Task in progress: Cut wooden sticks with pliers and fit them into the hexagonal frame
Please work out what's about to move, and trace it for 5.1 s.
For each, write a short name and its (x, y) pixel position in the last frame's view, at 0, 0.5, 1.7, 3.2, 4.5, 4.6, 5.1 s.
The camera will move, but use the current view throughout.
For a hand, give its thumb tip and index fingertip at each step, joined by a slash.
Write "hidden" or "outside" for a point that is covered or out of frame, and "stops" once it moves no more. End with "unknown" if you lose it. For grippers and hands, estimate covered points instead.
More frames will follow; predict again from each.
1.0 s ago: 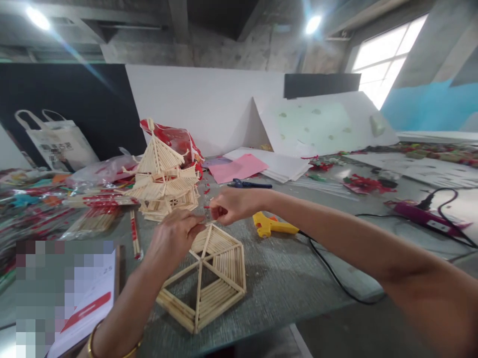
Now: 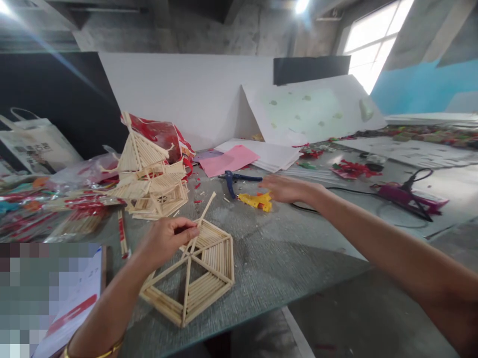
blue cutting pliers: (235, 181) (235, 181) (235, 181) (235, 181) (225, 179) (223, 177) (213, 159)
thin wooden stick: (205, 213) (222, 236) (221, 240) (217, 243) (174, 201) (169, 200) (165, 166)
left hand: (200, 229)/(200, 233) (210, 259)/(211, 260) (218, 257)/(216, 257) (202, 262)/(201, 271) (167, 233)/(164, 240) (164, 230)/(163, 238) (178, 184)/(175, 188)
right hand: (269, 194)/(260, 191) (244, 195)/(240, 195) (234, 242)/(231, 244) (236, 243)/(236, 247) (222, 185)/(231, 180) (223, 178)/(233, 174) (215, 171)/(225, 172)

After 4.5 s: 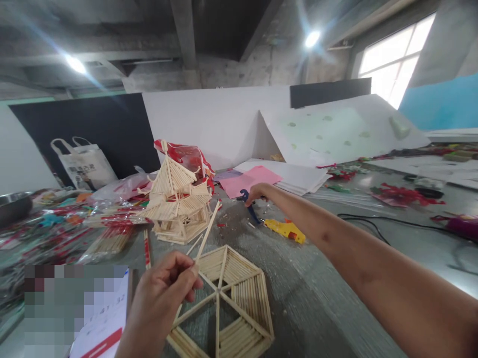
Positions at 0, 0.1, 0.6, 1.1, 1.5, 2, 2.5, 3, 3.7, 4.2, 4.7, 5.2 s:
blue cutting pliers: (249, 204) (248, 202) (252, 189) (242, 204) (231, 202) (229, 186) (276, 235) (271, 252) (269, 256) (266, 256) (253, 233) (242, 228)
thin wooden stick: (208, 232) (203, 231) (201, 195) (206, 200) (195, 207) (201, 171) (224, 209) (228, 213) (228, 215) (233, 223) (230, 210) (223, 209)
left hand: (198, 267)/(195, 276) (196, 264)/(193, 273) (210, 212)/(208, 217) (214, 216)/(211, 221) (203, 224)/(201, 232) (211, 198)/(212, 199) (217, 238)/(216, 242) (217, 244)/(219, 246) (217, 244)/(218, 243) (219, 244)/(213, 240) (216, 231)/(216, 236) (207, 225)/(208, 231)
right hand: (245, 210)/(254, 204) (247, 202)/(256, 199) (250, 202)/(258, 202) (237, 212)/(237, 225) (235, 195)/(231, 209) (215, 195)/(217, 204) (294, 256)/(287, 255) (290, 272)/(285, 270) (289, 278)/(284, 277) (288, 277)/(287, 278) (268, 247)/(272, 251) (251, 243)/(253, 243)

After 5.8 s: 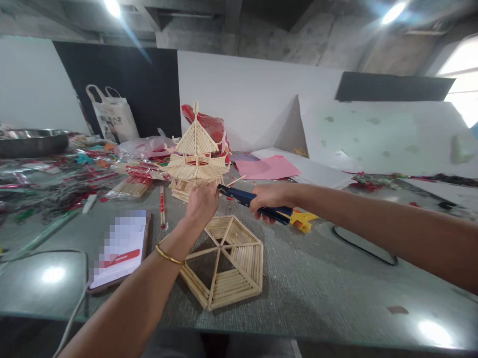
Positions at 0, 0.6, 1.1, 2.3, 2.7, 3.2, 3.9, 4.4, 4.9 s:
blue cutting pliers: (248, 200) (246, 202) (243, 209) (248, 208) (248, 209) (248, 209) (248, 209) (248, 209) hidden
thin wooden stick: (234, 183) (235, 183) (233, 191) hidden hidden hidden hidden hidden (248, 194)
short wooden stick piece: hidden hidden hidden hidden (235, 266) hidden hidden (235, 260) (236, 212)
left hand: (216, 192)/(217, 193) (215, 194)/(216, 197) (215, 199)/(215, 203) (234, 260)/(231, 265) (228, 267)/(229, 269) (227, 265)/(229, 271) (229, 264)/(230, 274) (229, 260)/(229, 265) (238, 215)/(236, 215)
right hand: (253, 215)/(254, 214) (252, 215)/(255, 214) (249, 220)/(257, 222) (237, 213)/(244, 205) (245, 222)/(247, 214) (246, 227)/(248, 219) (243, 231)/(241, 225) (248, 216)/(250, 209) unknown

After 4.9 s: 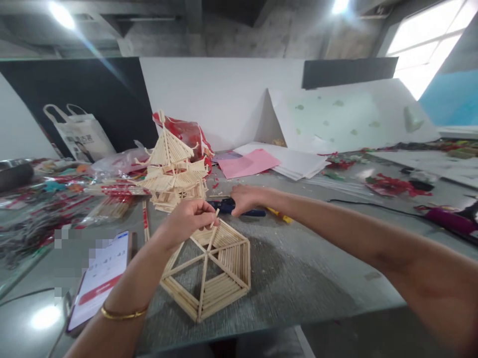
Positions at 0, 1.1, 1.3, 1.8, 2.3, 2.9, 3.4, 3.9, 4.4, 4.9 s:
blue cutting pliers: hidden (243, 226) (243, 228) (240, 189) (229, 182) (251, 197) (247, 210) (245, 212) stops
short wooden stick piece: (215, 216) (208, 213) (205, 213) (215, 212) (212, 199) (209, 186) (216, 195) (217, 198) stops
left hand: (217, 218)/(216, 218) (212, 208)/(211, 211) (209, 207)/(208, 209) (217, 206)/(218, 207) (226, 187)/(228, 190) (214, 191)/(212, 194) (217, 202)/(214, 202) (220, 203)/(215, 203) (220, 205)/(215, 206) (223, 204)/(220, 207)

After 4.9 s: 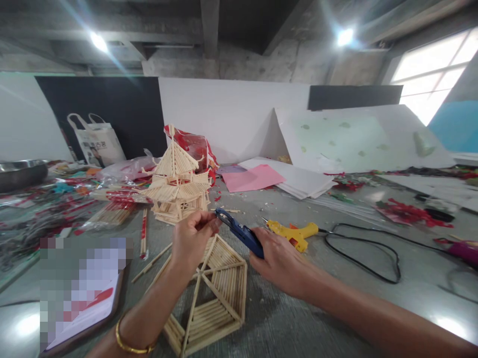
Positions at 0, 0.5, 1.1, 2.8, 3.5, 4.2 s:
blue cutting pliers: (243, 235) (243, 234) (244, 234) (232, 198) (233, 202) (233, 202)
short wooden stick piece: (217, 216) (216, 216) (222, 218) hidden hidden (212, 292)
left hand: (222, 220)/(219, 223) (220, 220)/(218, 223) (222, 220)/(220, 224) (215, 222)/(213, 226) (210, 290)/(215, 300) (202, 293)/(205, 301)
right hand: (255, 252)/(251, 244) (254, 252)/(253, 249) (250, 248)/(256, 253) (221, 206)/(232, 201) (235, 255)/(234, 243) (238, 258)/(237, 252)

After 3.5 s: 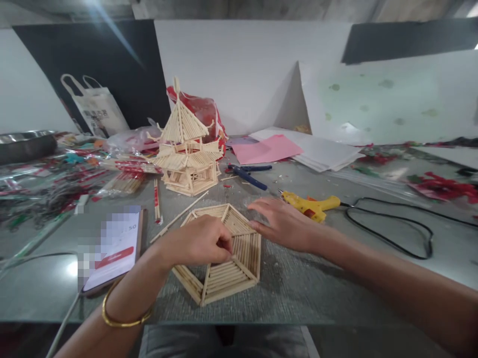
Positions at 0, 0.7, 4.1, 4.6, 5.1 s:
short wooden stick piece: hidden (229, 256) (230, 247) (228, 245) (231, 239)
left hand: (228, 255)/(233, 264) (219, 256)/(223, 264) (218, 253)/(218, 263) (216, 254)/(218, 262) (225, 243)/(225, 247)

